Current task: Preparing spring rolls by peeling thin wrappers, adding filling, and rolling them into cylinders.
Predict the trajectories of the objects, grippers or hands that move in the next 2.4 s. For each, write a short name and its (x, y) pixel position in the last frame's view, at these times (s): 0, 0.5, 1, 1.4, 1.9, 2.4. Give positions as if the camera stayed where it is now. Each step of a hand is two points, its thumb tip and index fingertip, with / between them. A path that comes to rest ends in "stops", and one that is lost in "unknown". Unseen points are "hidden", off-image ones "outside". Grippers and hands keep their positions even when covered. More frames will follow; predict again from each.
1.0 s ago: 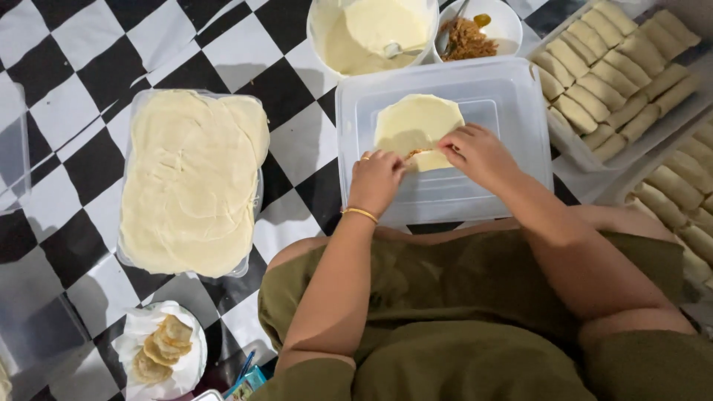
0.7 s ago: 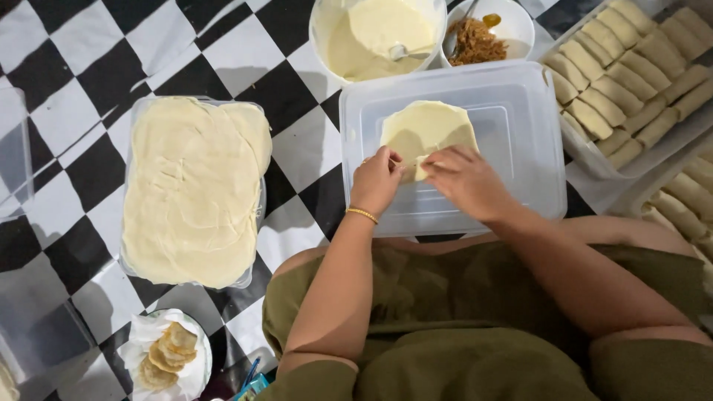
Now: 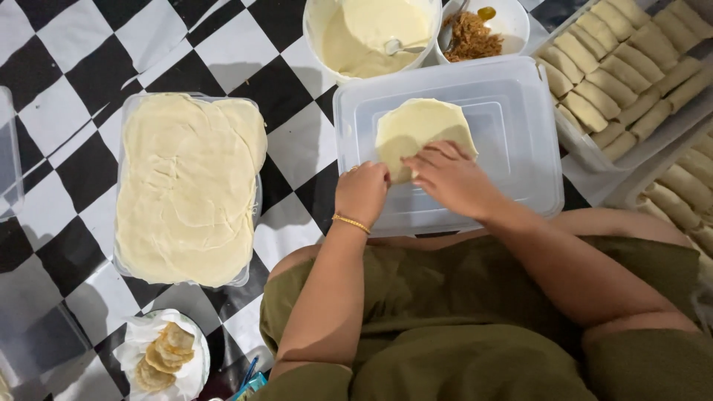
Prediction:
left hand: (387, 183)/(383, 185) (422, 186)/(421, 176) (420, 176)/(414, 161) (422, 178)/(418, 165) (411, 156)/(408, 135) (417, 184)/(412, 158)
right hand: (419, 179)/(412, 161) (477, 166)/(474, 163) (442, 174)/(440, 170) (437, 177)/(434, 156) (420, 157)/(431, 149) (428, 162)/(434, 156)

